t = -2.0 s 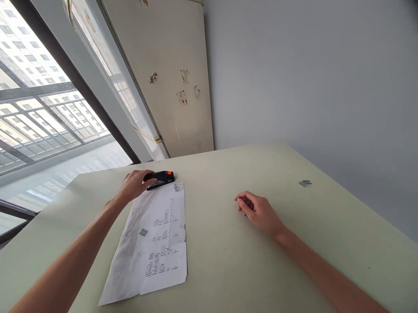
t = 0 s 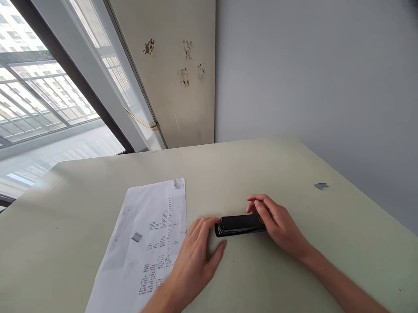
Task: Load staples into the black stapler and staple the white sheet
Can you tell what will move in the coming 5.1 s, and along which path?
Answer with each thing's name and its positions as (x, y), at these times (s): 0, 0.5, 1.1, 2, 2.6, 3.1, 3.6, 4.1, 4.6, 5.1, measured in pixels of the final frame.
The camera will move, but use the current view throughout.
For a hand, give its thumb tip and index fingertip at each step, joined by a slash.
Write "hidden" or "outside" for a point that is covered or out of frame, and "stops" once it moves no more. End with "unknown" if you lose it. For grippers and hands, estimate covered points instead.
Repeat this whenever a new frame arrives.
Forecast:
black stapler with orange button: (240, 225) (241, 225) (241, 225) (249, 221) stops
small strip of staples: (137, 237) (137, 237) (137, 237) (137, 237) (144, 234) (150, 232) (197, 220) (204, 224) (209, 226) (210, 227)
left hand: (223, 243)/(225, 224) (223, 244)/(227, 226) (224, 243)/(226, 225) (209, 234)/(210, 232) (137, 240)/(141, 226) (148, 236)/(150, 230) (197, 223)/(204, 217) (206, 224)/(205, 222) (211, 228)/(213, 226) (211, 229)/(214, 227)
right hand: (257, 202)/(248, 205) (258, 203)/(248, 205) (257, 202)/(248, 206) (248, 225)/(250, 219) (246, 225)/(249, 223) (246, 226)/(248, 221) stops

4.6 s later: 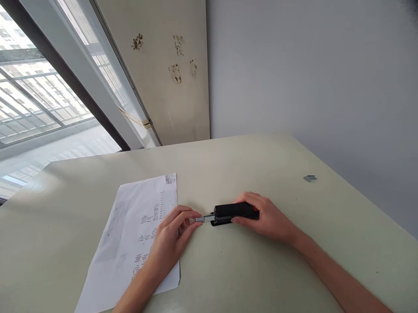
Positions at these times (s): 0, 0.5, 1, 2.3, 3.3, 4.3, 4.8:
black stapler with orange button: (235, 212) (235, 212) (235, 213) (234, 229) (227, 228) (230, 221) (232, 221)
white printed sheet: (137, 237) (137, 237) (137, 237) (137, 237) (137, 237) (150, 277) (171, 285)
left hand: (198, 221)/(201, 219) (199, 222)/(202, 220) (197, 220)/(201, 218) (209, 247)/(206, 240) (182, 219)/(179, 206) (164, 213)/(159, 218) (179, 219)/(172, 226)
right hand: (233, 217)/(235, 212) (233, 217)/(235, 212) (234, 218)/(235, 212) (232, 237)/(230, 225) (224, 235)/(224, 225) (227, 226)/(227, 218) (228, 226)/(229, 218)

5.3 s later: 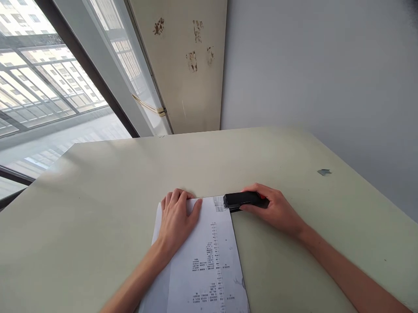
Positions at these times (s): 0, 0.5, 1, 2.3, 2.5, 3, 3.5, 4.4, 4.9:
black stapler with orange button: (246, 201) (247, 202) (237, 204) (233, 207) (233, 207) (247, 203) (232, 206) (235, 185) (237, 181)
white printed sheet: (195, 256) (205, 257) (207, 258) (207, 260) (206, 260) (207, 259) (206, 260) (188, 255) (193, 255)
left hand: (199, 200)/(196, 203) (223, 224)/(221, 199) (226, 223)/(223, 199) (227, 223)/(223, 198) (226, 223)/(223, 197) (226, 222)/(223, 197) (226, 222)/(219, 198) (195, 202)/(196, 205) (192, 203)/(194, 207)
right hand: (241, 205)/(242, 199) (251, 189)/(244, 184) (221, 180)/(221, 174) (216, 188)/(217, 180) (216, 188)/(217, 181) (215, 189)/(216, 181) (216, 184)/(213, 179) (232, 189)/(229, 181) (236, 214)/(234, 208)

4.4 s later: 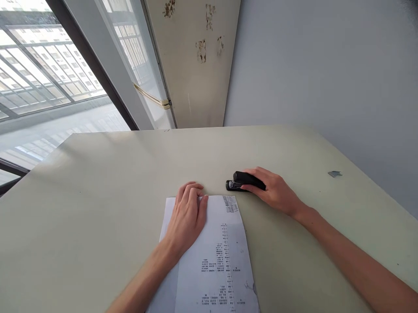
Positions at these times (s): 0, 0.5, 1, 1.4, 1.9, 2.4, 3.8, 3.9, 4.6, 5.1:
black stapler with orange button: (246, 182) (249, 178) (249, 178) (249, 178) (249, 178) (249, 178) (239, 191) (237, 193) stops
white printed sheet: (204, 255) (211, 255) (240, 259) (293, 248) (312, 237) (329, 227) (309, 192) stops
left hand: (205, 198)/(205, 201) (204, 199)/(206, 204) (206, 201)/(209, 205) (211, 204)/(214, 208) (215, 206)/(219, 208) (219, 207)/(221, 208) (218, 207)/(219, 198) (218, 206)/(217, 191) (206, 194)/(198, 177) (194, 186)/(201, 185)
right hand: (243, 186)/(239, 178) (253, 212)/(248, 205) (270, 220)/(269, 236) (322, 213)/(322, 223) unknown

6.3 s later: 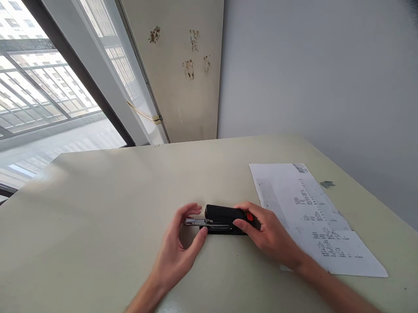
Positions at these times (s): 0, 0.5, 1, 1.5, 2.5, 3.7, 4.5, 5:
black stapler with orange button: (228, 219) (220, 245) (225, 245) (229, 210) (228, 211) (229, 213) (208, 210) (159, 173)
small strip of staples: hidden hidden hidden (189, 232) (231, 225) (283, 181) stops
left hand: (203, 225)/(199, 207) (182, 207)/(202, 207) (188, 211)/(202, 209) (190, 213)/(200, 211) (202, 219)/(231, 230) (201, 221)/(192, 199) (201, 219)/(192, 205) (157, 181)/(145, 175)
right hand: (235, 219)/(233, 218) (226, 227)/(222, 245) (227, 225)/(226, 247) (240, 212)/(236, 205) (237, 225)/(232, 222) (250, 216)/(243, 211) (241, 236)/(228, 203) (240, 236)/(227, 208)

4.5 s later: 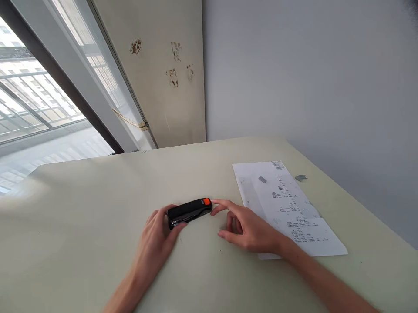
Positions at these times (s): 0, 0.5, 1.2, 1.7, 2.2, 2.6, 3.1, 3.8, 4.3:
black stapler with orange button: (189, 211) (145, 180) (139, 170) stops
white printed sheet: (278, 203) (278, 203) (278, 203) (278, 203) (278, 203) (278, 203) (275, 205) (234, 231) (232, 239)
small strip of staples: (263, 179) (263, 179) (263, 179) (263, 179) (263, 179) (263, 179) (263, 179) (224, 197) (222, 203)
left hand: (185, 221)/(177, 208) (143, 188)/(131, 183) (141, 187)/(128, 178) (176, 215)/(179, 213) (176, 215)/(179, 213) (176, 214)/(179, 213) (175, 215)/(179, 214) (198, 239)/(205, 215) (194, 236)/(200, 220)
right hand: (222, 234)/(210, 204) (222, 233)/(210, 208) (219, 230)/(209, 212) (218, 224)/(212, 222) (218, 223)/(213, 224) (224, 208)/(220, 212) (234, 195)/(234, 201) (226, 204)/(225, 210) (223, 207)/(225, 201)

